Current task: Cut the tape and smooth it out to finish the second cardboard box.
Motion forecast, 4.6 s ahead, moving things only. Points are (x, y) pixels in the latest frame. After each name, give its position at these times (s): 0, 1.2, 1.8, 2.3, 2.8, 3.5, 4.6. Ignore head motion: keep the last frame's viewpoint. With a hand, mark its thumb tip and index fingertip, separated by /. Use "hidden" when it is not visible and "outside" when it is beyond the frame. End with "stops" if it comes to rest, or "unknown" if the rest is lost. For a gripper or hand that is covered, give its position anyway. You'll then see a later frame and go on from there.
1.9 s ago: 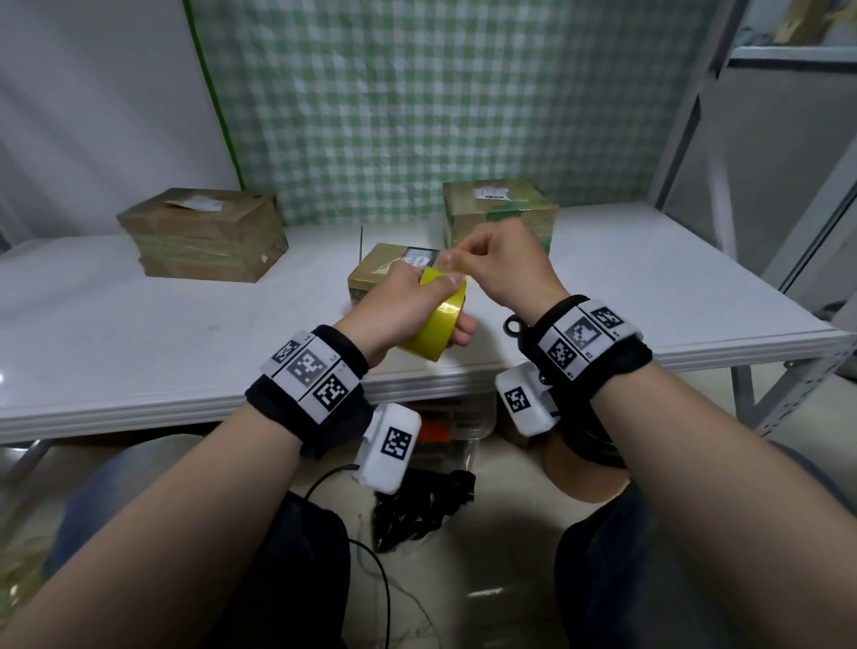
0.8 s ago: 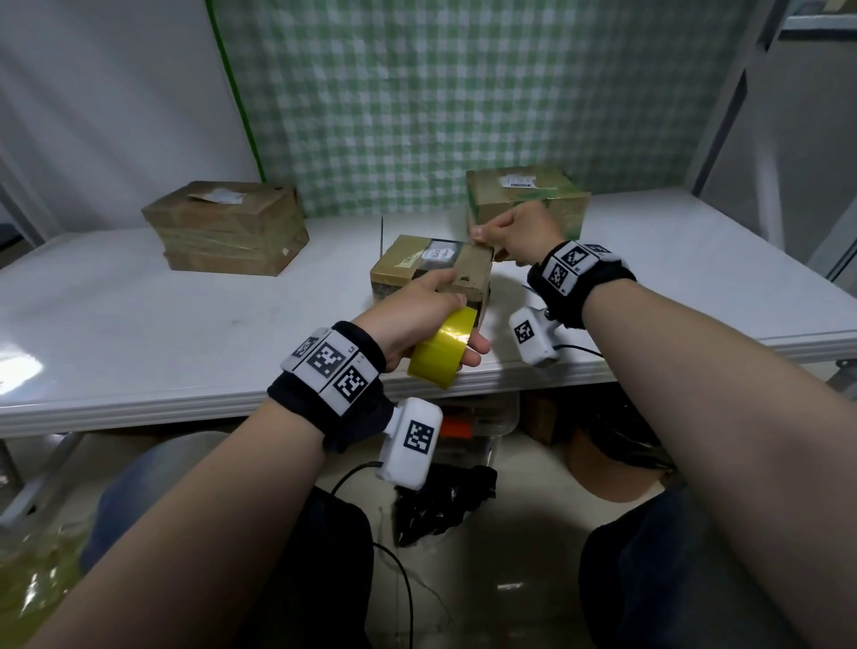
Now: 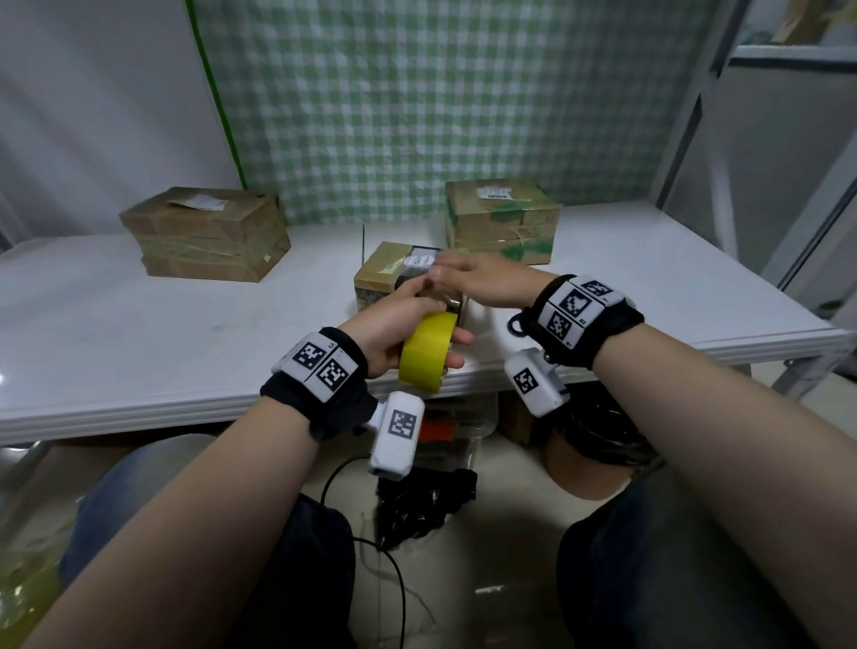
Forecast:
yellow tape roll: (428, 351) (446, 390) (450, 370) (453, 373) (450, 373) (443, 374) (423, 389)
black-handled scissors: (517, 322) (517, 322) (517, 322) (538, 320) (530, 273) (537, 341) (505, 335)
left hand: (441, 302)/(436, 278) (463, 335)/(467, 358) (461, 321)/(462, 328) (459, 320)/(460, 333) (458, 320)/(458, 336) (455, 321)/(454, 336) (451, 335)/(450, 352)
right hand: (434, 268)/(431, 276) (434, 308)/(441, 256) (520, 294)/(550, 296) (535, 336)/(567, 322) (517, 288)/(518, 296) (529, 356)/(544, 365) (500, 359)/(516, 352)

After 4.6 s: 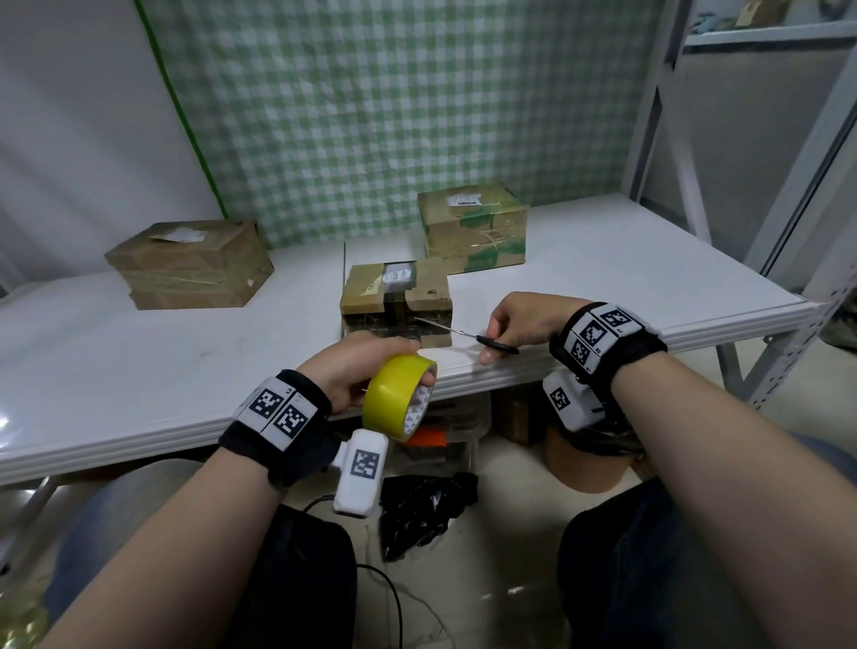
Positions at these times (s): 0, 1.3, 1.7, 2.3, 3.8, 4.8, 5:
yellow tape roll: (398, 396) (399, 371) (400, 369) (411, 336) (418, 346) (426, 361) (427, 357)
left hand: (420, 342)/(421, 359) (407, 320)/(413, 324) (406, 318)/(412, 320) (418, 303)/(415, 289) (424, 301)/(408, 282) (435, 316)/(410, 285) (436, 315)/(412, 284)
right hand: (474, 361)/(491, 353) (432, 296)/(433, 268) (436, 325)/(430, 271) (416, 281)/(424, 290) (411, 235)/(422, 241) (421, 236)/(433, 225) (409, 294)/(409, 269)

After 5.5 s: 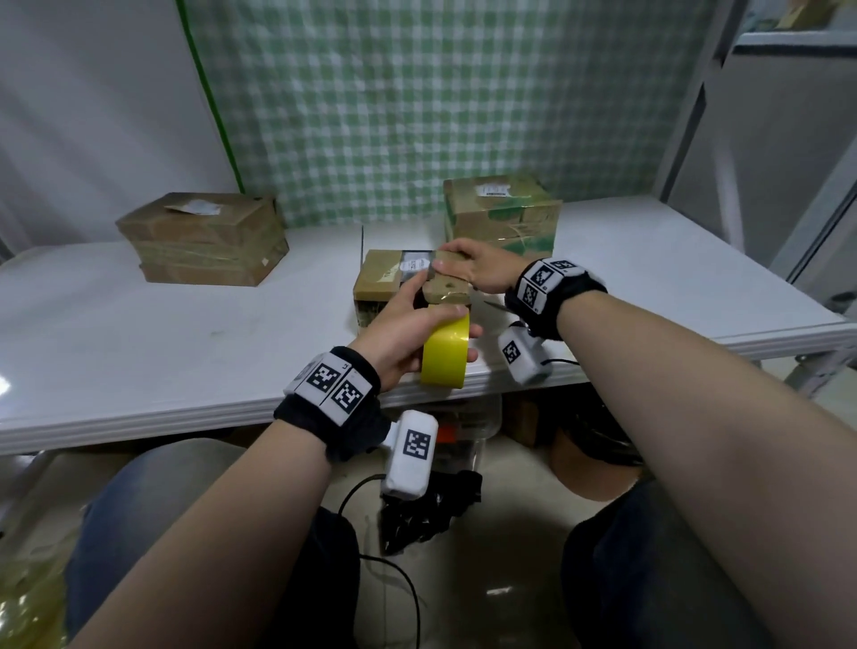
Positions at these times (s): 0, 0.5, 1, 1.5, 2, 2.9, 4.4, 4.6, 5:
yellow tape roll: (446, 349) (443, 345) (470, 286) (453, 227) (432, 210) (443, 227) (465, 311) (470, 266) (460, 237)
small cardboard box with black stripe: (408, 285) (417, 291) (423, 263) (414, 285) (410, 292) (409, 292) (410, 288) stops
left hand: (465, 310)/(438, 272) (371, 284)/(349, 288) (390, 233)/(367, 231) (375, 232)/(363, 249) (416, 277)/(397, 247) (417, 272)/(395, 243) (405, 261)/(389, 234) (398, 238)/(387, 245) (397, 257)/(383, 235)
right hand: (432, 264)/(440, 256) (443, 274)/(465, 286) (494, 185)/(489, 232) (471, 197)/(450, 232) (429, 217)/(431, 236) (445, 197)/(430, 239) (455, 275)/(470, 301) (473, 234)/(470, 262) (461, 221)/(454, 247)

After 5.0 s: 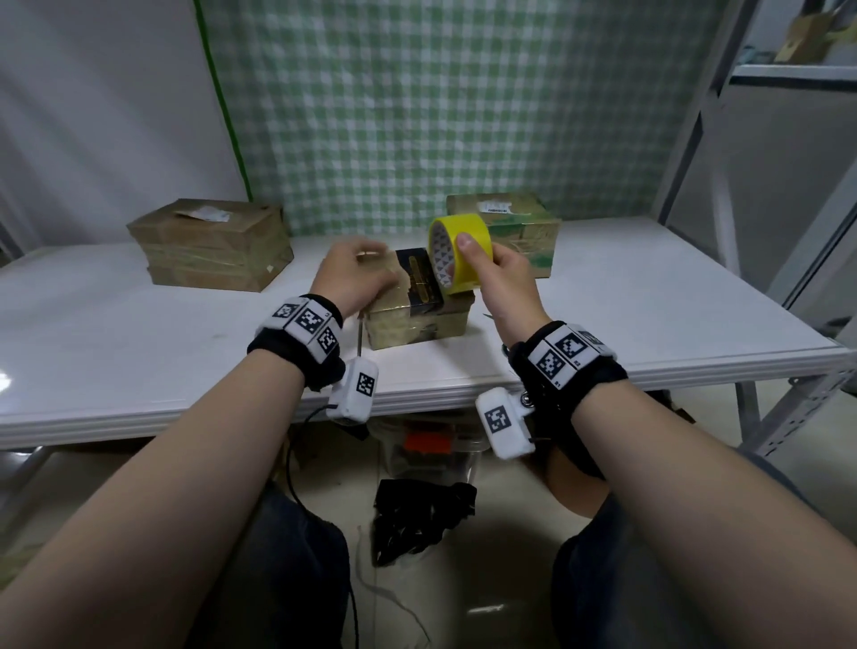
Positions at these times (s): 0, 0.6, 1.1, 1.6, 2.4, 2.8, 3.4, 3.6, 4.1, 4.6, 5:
yellow tape roll: (459, 252) (453, 259) (452, 266) (466, 302) (459, 331) (474, 290) (453, 232) (449, 230) (457, 239) (460, 257) (469, 283)
left hand: (398, 268)/(385, 247) (428, 287)/(407, 271) (421, 292)/(405, 268) (422, 292)/(406, 267) (402, 306)/(376, 258) (411, 270)/(383, 267) (383, 251)/(372, 263) (424, 269)/(416, 254) (429, 287)/(427, 263) (438, 280)/(439, 264) (440, 279)/(443, 254)
right hand: (461, 237)/(453, 262) (456, 225)/(450, 263) (452, 220)/(463, 261) (462, 257)/(465, 272) (443, 294)/(455, 310) (474, 253)/(473, 266) (458, 239)/(453, 240) (447, 230)/(443, 235) (457, 212)/(455, 248) (461, 202)/(462, 249) (462, 231)/(481, 262)

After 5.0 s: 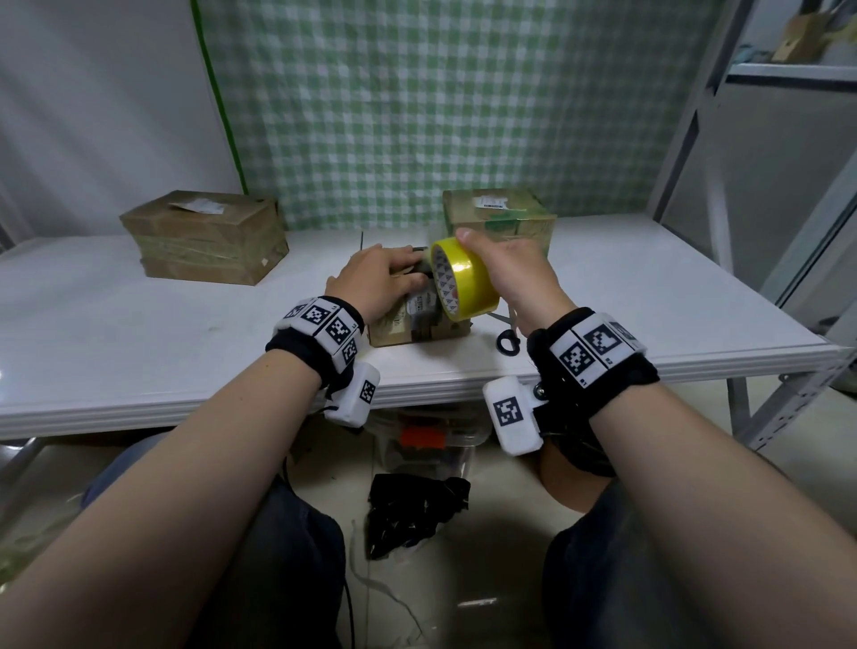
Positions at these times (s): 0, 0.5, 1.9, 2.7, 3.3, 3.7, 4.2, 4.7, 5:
yellow tape roll: (463, 277) (475, 296) (461, 246) (454, 251) (460, 284) (461, 316) (454, 331) (433, 334) (405, 339)
small cardboard box with black stripe: (418, 301) (417, 301) (422, 281) (422, 297) (420, 296) (420, 294) (423, 292) (426, 284) (443, 289)
left hand: (434, 273)/(438, 249) (434, 274)/(431, 254) (387, 264)/(374, 253) (426, 288)/(420, 268) (424, 287)/(422, 270) (426, 286)/(422, 267) (425, 287)/(422, 267) (404, 282)/(395, 277) (429, 283)/(422, 291)
right hand: (457, 225)/(476, 256) (474, 246)/(482, 269) (459, 233)/(456, 255) (457, 219)/(456, 259) (457, 240)/(469, 276) (457, 270)/(474, 283) (449, 307)/(455, 320) (459, 277)/(453, 281) (453, 289)/(447, 300)

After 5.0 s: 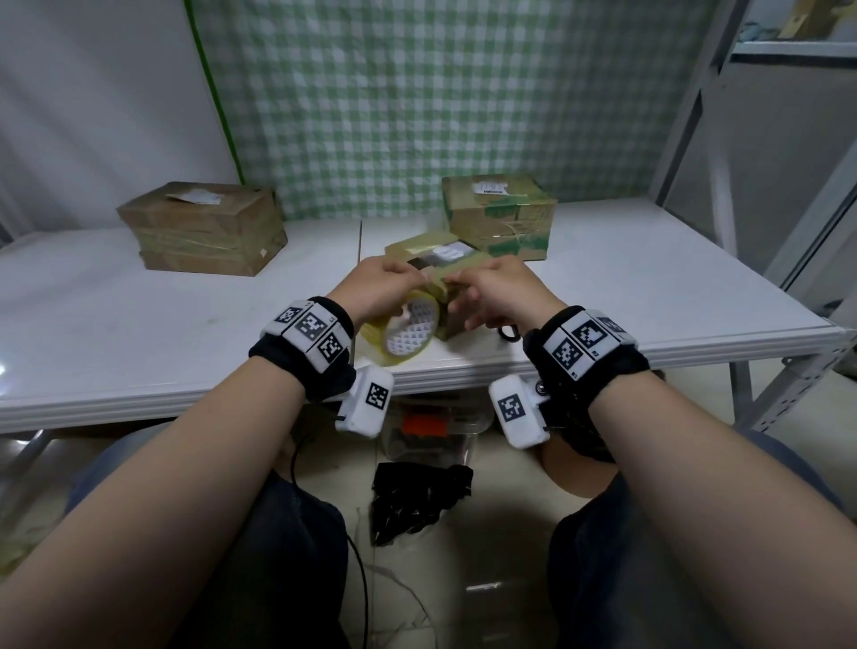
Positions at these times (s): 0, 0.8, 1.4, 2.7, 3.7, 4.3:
yellow tape roll: (406, 327) (417, 318) (409, 351) (419, 345) (413, 346) (400, 344)
black-handled scissors: (509, 331) (509, 331) (509, 331) (540, 314) (485, 323) (479, 327)
left hand: (428, 270)/(422, 278) (429, 276)/(432, 288) (439, 307)/(440, 328) (438, 294)/(438, 309) (435, 299)/(437, 316) (424, 298)/(421, 314)
right hand: (453, 276)/(446, 287) (434, 274)/(434, 269) (447, 277)/(442, 263) (536, 329)/(561, 330) (474, 321)/(486, 350) (461, 336)/(491, 348)

